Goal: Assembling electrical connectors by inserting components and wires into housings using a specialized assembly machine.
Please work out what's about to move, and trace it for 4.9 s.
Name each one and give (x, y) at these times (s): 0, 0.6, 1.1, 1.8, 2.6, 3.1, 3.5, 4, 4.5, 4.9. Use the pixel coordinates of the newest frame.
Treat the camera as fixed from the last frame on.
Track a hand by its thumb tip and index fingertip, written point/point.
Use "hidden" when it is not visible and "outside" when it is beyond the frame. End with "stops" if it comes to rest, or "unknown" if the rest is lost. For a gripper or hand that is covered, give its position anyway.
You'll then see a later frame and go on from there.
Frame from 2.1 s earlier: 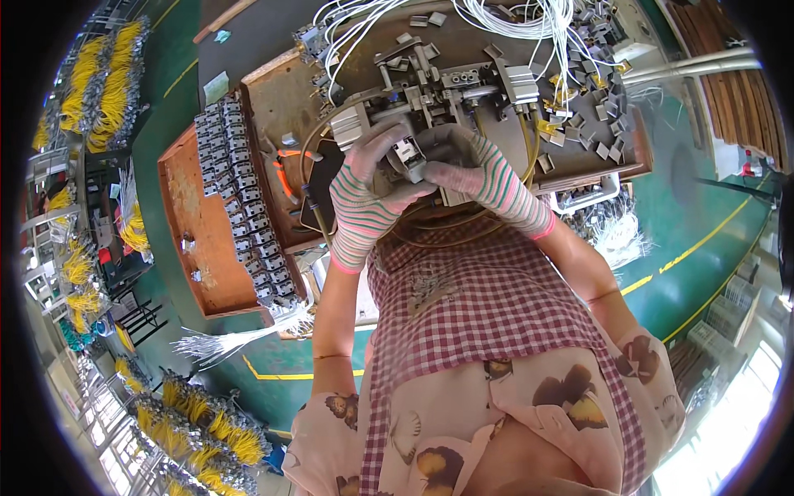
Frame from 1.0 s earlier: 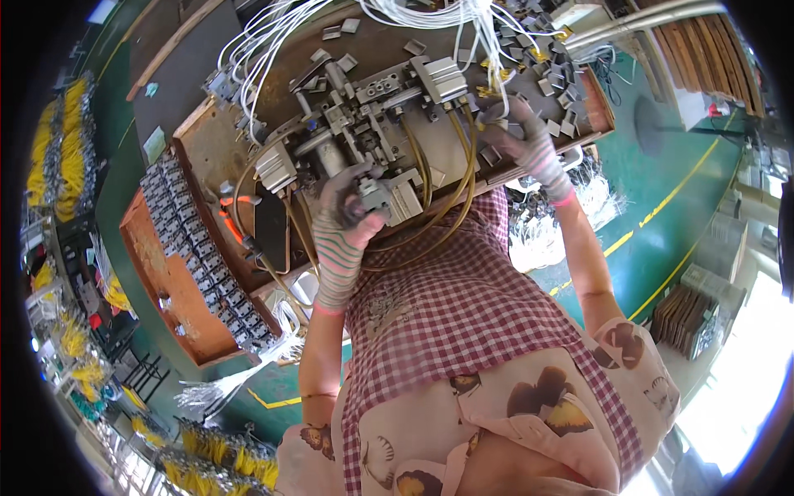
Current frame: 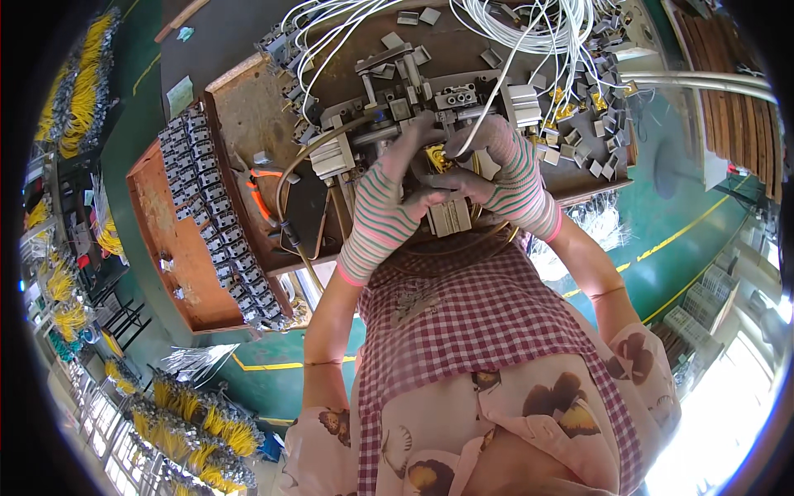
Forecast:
grey connector housing: (424, 167) (436, 186) (436, 169) (430, 146) (428, 145) (418, 140) (381, 40) hidden hidden hidden
white wire with brass terminal: (438, 156) (451, 171) (438, 152) (428, 123) (427, 125) (440, 122) (403, 17) hidden hidden hidden
grey connector housing: hidden hidden hidden hidden hidden hidden hidden hidden (161, 237) (433, 167)
left hand: (453, 204)/(419, 115) (454, 212)/(435, 142) (444, 178)/(422, 145) (420, 175)/(433, 149) (398, 175)/(427, 145) (438, 145)/(425, 95) (385, 40)/(373, 34) (167, 194)/(161, 195) (162, 238)/(157, 229) (446, 200)/(412, 122)
right hand: (441, 186)/(455, 150) (451, 197)/(460, 162) (445, 201)/(437, 137) (445, 164)/(431, 119) (442, 155)/(424, 104) (555, 112)/(565, 99) (570, 200)/(572, 156) (585, 171)/(580, 163) (571, 168)/(570, 144) (467, 182)/(471, 133)

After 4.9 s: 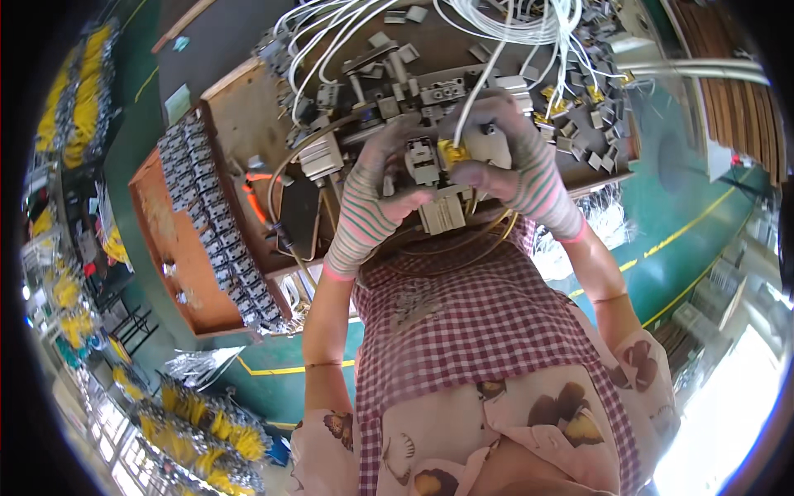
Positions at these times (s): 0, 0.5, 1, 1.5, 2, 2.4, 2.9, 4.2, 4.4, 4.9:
grey connector housing: (422, 162) (435, 171) (432, 175) (433, 158) (427, 147) (422, 139) (422, 135) hidden hidden hidden
white wire with brass terminal: (453, 153) (446, 158) (444, 165) (431, 142) (427, 133) (418, 124) (419, 122) hidden hidden hidden
bunch of white wires with grey connectors: (306, 43) (306, 43) (306, 43) (306, 43) (306, 43) (306, 43) (306, 43) outside (316, 7) (295, 54)
left hand: (435, 196)/(401, 119) (455, 206)/(418, 111) (445, 200)/(430, 121) (439, 168)/(421, 137) (440, 150)/(422, 129) (417, 177)/(424, 140) (409, 178)/(425, 141) (330, 36)/outside (294, 32)/outside (497, 62)/(530, 72)
right hand: (455, 177)/(457, 126) (452, 189)/(456, 137) (449, 192)/(449, 142) (440, 193)/(432, 124) (440, 176)/(419, 123) (435, 157)/(422, 113) (434, 149)/(430, 96) (568, 81)/(581, 73) (590, 78)/(605, 64) (551, 210)/(547, 156)

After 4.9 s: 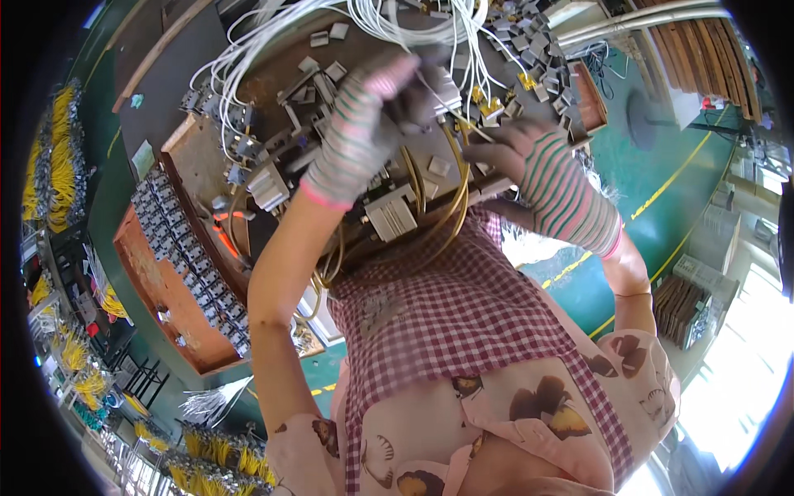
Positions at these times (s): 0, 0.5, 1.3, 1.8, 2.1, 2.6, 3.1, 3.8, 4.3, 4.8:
grey connector housing: hidden hidden (153, 279) (349, 193) (352, 195) (356, 201) (360, 184) (351, 146) (356, 144) hidden
white wire with brass terminal: hidden hidden hidden (366, 187) (362, 182) (357, 185) (356, 171) (346, 132) (355, 131) hidden
left hand: (391, 66)/(433, 64) (289, 29)/(287, 1) (151, 276)/(146, 269) (376, 221)/(332, 144) (399, 221)/(341, 135) (396, 217)/(338, 155) (379, 193)/(359, 164) (356, 191)/(358, 154) (334, 165)/(324, 132) (172, 127)/(163, 113)
right hand: (492, 195)/(470, 142) (447, 172)/(430, 167) (505, 159)/(510, 123) (392, 202)/(377, 155) (387, 197)/(368, 155) (379, 195)/(362, 158) (388, 210)/(351, 150) (363, 147)/(348, 113) (518, 81)/(532, 55) (516, 178)/(504, 165)

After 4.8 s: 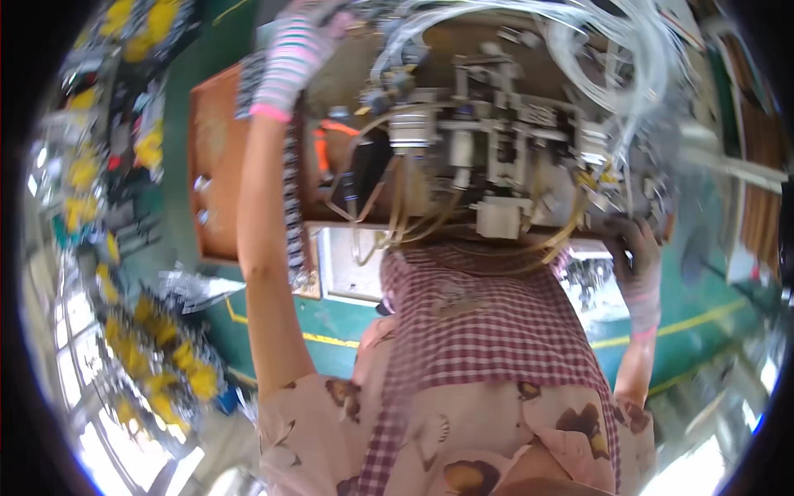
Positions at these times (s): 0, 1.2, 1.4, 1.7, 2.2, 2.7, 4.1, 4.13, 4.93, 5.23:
grey connector housing: hidden (469, 159) (513, 184) (513, 188) (510, 169) (503, 143) hidden hidden hidden hidden
white wire with brass terminal: hidden (591, 225) (550, 189) (528, 180) (513, 155) (505, 131) hidden hidden hidden hidden
grey connector housing: hidden hidden hidden hidden hidden hidden (254, 92) (255, 90) (500, 163) (507, 177)
left hand: (355, 11)/outside (462, 168)/(473, 127) (519, 215)/(508, 133) (515, 217)/(521, 134) (517, 174)/(505, 145) (483, 173)/(501, 144) (242, 90)/(237, 91) (247, 93)/(243, 95) (515, 190)/(502, 116) (512, 202)/(516, 144)
right hand: (611, 244)/(611, 228) (605, 231)/(601, 194) (547, 212)/(563, 171) (526, 199)/(542, 164) (505, 196)/(522, 134) (507, 162)/(514, 117) (619, 226)/(618, 207) (617, 226)/(618, 206) (521, 175)/(529, 144) (526, 187)/(536, 155)

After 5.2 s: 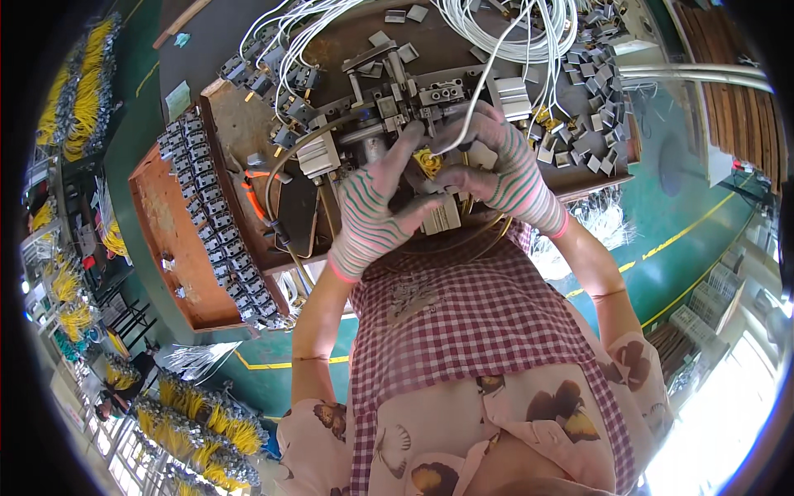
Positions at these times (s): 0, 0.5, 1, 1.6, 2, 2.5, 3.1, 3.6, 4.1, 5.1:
grey connector housing: (423, 176) (417, 143) (419, 140) (419, 144) (407, 135) hidden hidden hidden hidden hidden
white wire with brass terminal: (428, 161) (415, 123) (419, 124) (416, 128) (416, 123) hidden hidden hidden hidden hidden
grey connector housing: hidden hidden hidden hidden hidden hidden (141, 186) (403, 179) (424, 187) (425, 154)
white wire with brass terminal: hidden hidden hidden hidden hidden hidden hidden (431, 172) (431, 172) (419, 136)
left hand: (438, 199)/(419, 139) (408, 172)/(397, 127) (396, 176)/(411, 144) (392, 174)/(408, 148) (427, 139)/(421, 111) (189, 67)/(182, 63) (147, 170)/(147, 166) (414, 218)/(384, 127) (429, 213)/(415, 120) (415, 172)/(386, 132)
right hand: (445, 180)/(442, 144) (427, 161)/(419, 108) (426, 160)/(421, 111) (436, 155)/(431, 115) (540, 108)/(542, 96) (572, 204)/(576, 172) (543, 181)/(544, 166) (441, 195)/(442, 158) (439, 197)/(446, 153) (434, 175)/(418, 118)

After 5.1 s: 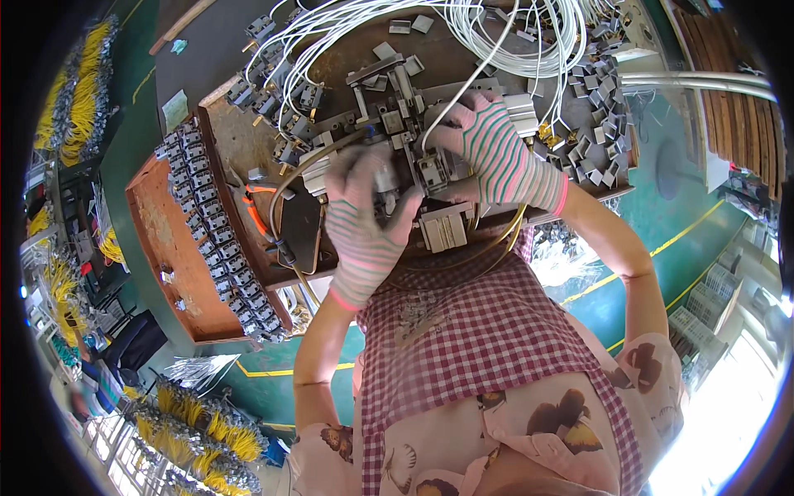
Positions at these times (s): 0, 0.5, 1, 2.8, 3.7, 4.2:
grey connector housing: (432, 171) (424, 151) (424, 155) hidden hidden hidden
white wire with brass terminal: (426, 153) (420, 134) (420, 140) hidden hidden hidden
white wire with brass terminal: hidden hidden hidden hidden (560, 138) (581, 131)
left hand: (423, 191)/(393, 150) (400, 187)/(418, 154) (398, 187)/(415, 155) (569, 43)/(569, 40) (178, 152)/(176, 152) (215, 131)/(223, 69)
right hand: (441, 192)/(425, 135) (435, 177)/(428, 118) (442, 160)/(439, 121) (551, 156)/(555, 116) (564, 174)/(566, 149) (529, 164)/(536, 137)

